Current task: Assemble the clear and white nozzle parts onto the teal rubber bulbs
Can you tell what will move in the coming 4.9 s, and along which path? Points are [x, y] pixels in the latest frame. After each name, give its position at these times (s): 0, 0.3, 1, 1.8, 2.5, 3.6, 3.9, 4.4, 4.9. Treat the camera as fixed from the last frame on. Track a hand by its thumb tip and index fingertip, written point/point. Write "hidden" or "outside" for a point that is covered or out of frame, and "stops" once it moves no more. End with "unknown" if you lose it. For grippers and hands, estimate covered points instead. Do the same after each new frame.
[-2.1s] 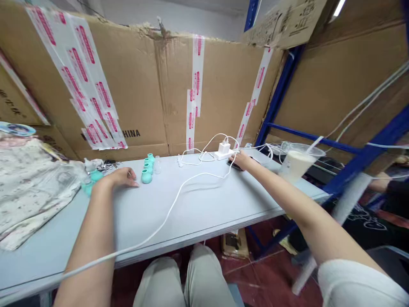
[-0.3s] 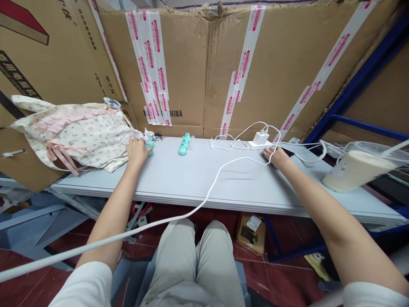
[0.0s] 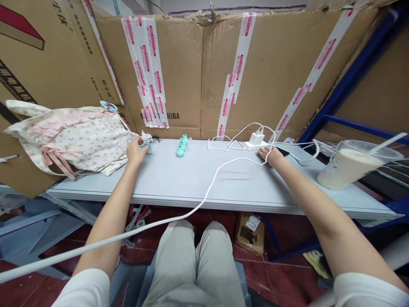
teal rubber bulb with nozzle: [144, 144] [159, 132] [200, 147] [204, 147] [200, 147] [201, 152] [199, 158] stops
left hand: [150, 145]/[146, 141] [162, 131]/[159, 126] [207, 148]/[205, 149] [210, 147]/[208, 143] [207, 144]/[207, 142] [207, 149]/[206, 151] [209, 152]/[207, 155] [208, 157]/[203, 161] [205, 158]/[204, 157]
right hand: [265, 155]/[261, 156] [267, 160]/[255, 153] [209, 145]/[207, 139] [212, 144]/[210, 145] [212, 143]/[211, 143] [210, 146]/[208, 147] [209, 149]/[206, 150] [207, 153]/[206, 153] [206, 154]/[206, 155]

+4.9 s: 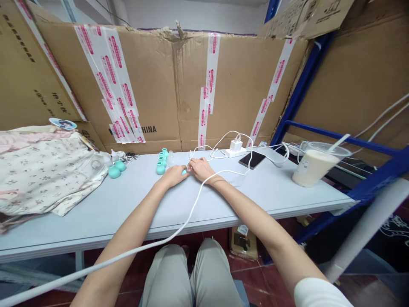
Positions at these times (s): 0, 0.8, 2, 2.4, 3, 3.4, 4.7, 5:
teal rubber bulb with nozzle: [185, 171] [166, 154] [156, 152] [169, 156] [173, 159] [172, 154] [155, 147] [165, 153]
left hand: [189, 173]/[187, 172] [173, 150]/[171, 149] [162, 147]/[161, 148] [174, 155]/[174, 154] [181, 158]/[178, 157] [177, 153]/[177, 157] [160, 142]/[163, 142] [168, 147]/[171, 141]
right hand: [190, 168]/[189, 169] [192, 149]/[192, 151] [181, 161]/[181, 160] [176, 144]/[175, 150] [176, 156]/[176, 154] [176, 152]/[177, 150] [167, 157]/[167, 151] [166, 158]/[167, 150]

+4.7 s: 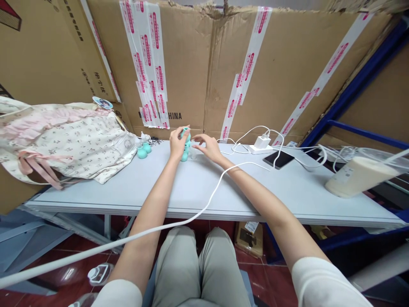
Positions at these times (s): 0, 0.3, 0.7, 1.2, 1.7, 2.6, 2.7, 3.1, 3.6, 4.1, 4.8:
teal rubber bulb with nozzle: [184, 133] [194, 140] [185, 159] [184, 161] [184, 162] hidden hidden hidden [184, 161] stops
teal rubber bulb with nozzle: [142, 153] [142, 153] [142, 153] [139, 151] [136, 149] [201, 144] [203, 144] [195, 141] [199, 146] [200, 147] [202, 150]
left hand: [188, 129]/[190, 129] [197, 134]/[199, 129] [161, 127]/[164, 126] [139, 144]/[125, 142] [139, 147]/[134, 146] [206, 147]/[205, 142] [207, 147]/[205, 141] [203, 138]/[199, 139] [209, 144]/[208, 144] [204, 146]/[206, 144] [203, 148]/[208, 143]
right hand: [193, 145]/[192, 139] [193, 145]/[194, 137] [185, 164]/[188, 158] [184, 164]/[186, 157] [183, 164]/[186, 160] [212, 143]/[209, 137] [211, 144]/[209, 140] [217, 136]/[213, 134] [213, 140]/[209, 138] [211, 143]/[210, 143] [211, 145]/[207, 144]

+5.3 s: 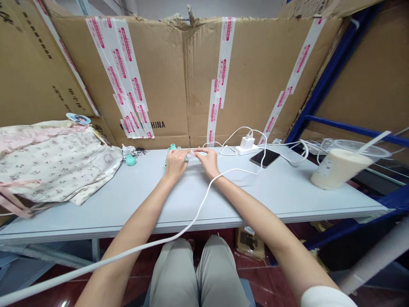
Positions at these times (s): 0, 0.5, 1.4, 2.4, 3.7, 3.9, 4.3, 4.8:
teal rubber bulb with nozzle: [187, 158] [186, 157] [164, 145] [151, 147] [154, 147] stops
left hand: [186, 156]/[192, 150] [184, 156]/[191, 149] [168, 142]/[167, 138] [155, 142]/[156, 143] [159, 142]/[158, 141] stops

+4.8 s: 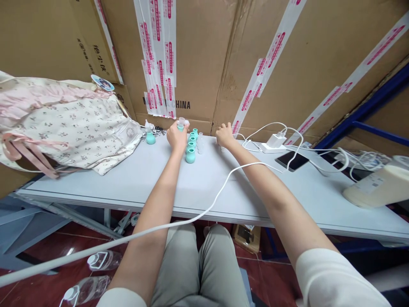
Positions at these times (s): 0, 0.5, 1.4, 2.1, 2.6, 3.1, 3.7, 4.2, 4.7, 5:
teal rubber bulb with nozzle: [180, 127] [179, 127] [178, 127] [178, 127] [175, 126] [175, 127] [188, 127] [195, 129] [187, 127] [186, 127]
left hand: [187, 124]/[184, 124] [185, 123]/[183, 122] [184, 123]/[182, 122] [184, 123]/[182, 122] [182, 123]/[180, 121] [182, 122]/[180, 122] [198, 125]/[196, 123] [203, 128]/[202, 127] [196, 125]/[194, 123] [194, 125]/[192, 123]
right hand: [219, 139]/[217, 137] [219, 143]/[218, 138] [215, 145]/[214, 143] [218, 146]/[216, 144] [218, 146]/[217, 143] [216, 145]/[215, 143] [212, 127]/[209, 125] [218, 141]/[216, 139] [220, 145]/[219, 140] [219, 144]/[217, 140]

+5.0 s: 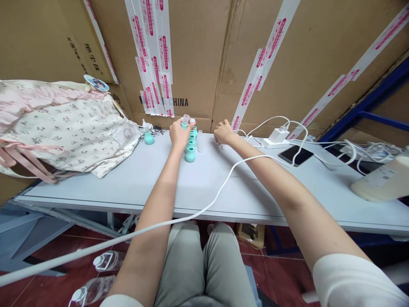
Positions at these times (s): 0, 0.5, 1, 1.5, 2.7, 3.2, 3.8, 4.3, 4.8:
teal rubber bulb with nozzle: [184, 125] [184, 125] [184, 126] [183, 125] [182, 126] [182, 125] [186, 126] [203, 136] [190, 129]
left hand: [193, 123]/[191, 120] [192, 123]/[191, 121] [192, 123]/[190, 121] [191, 123]/[189, 121] [190, 123]/[189, 122] [190, 124]/[188, 121] [195, 126]/[193, 122] [212, 142]/[213, 137] [201, 126]/[197, 131]
right hand: [219, 142]/[217, 137] [214, 141]/[215, 141] [217, 141]/[217, 139] [219, 141]/[216, 141] [219, 140]/[217, 140] [217, 141]/[217, 140] [210, 129]/[211, 128] [216, 147]/[210, 138] [207, 151]/[206, 147]

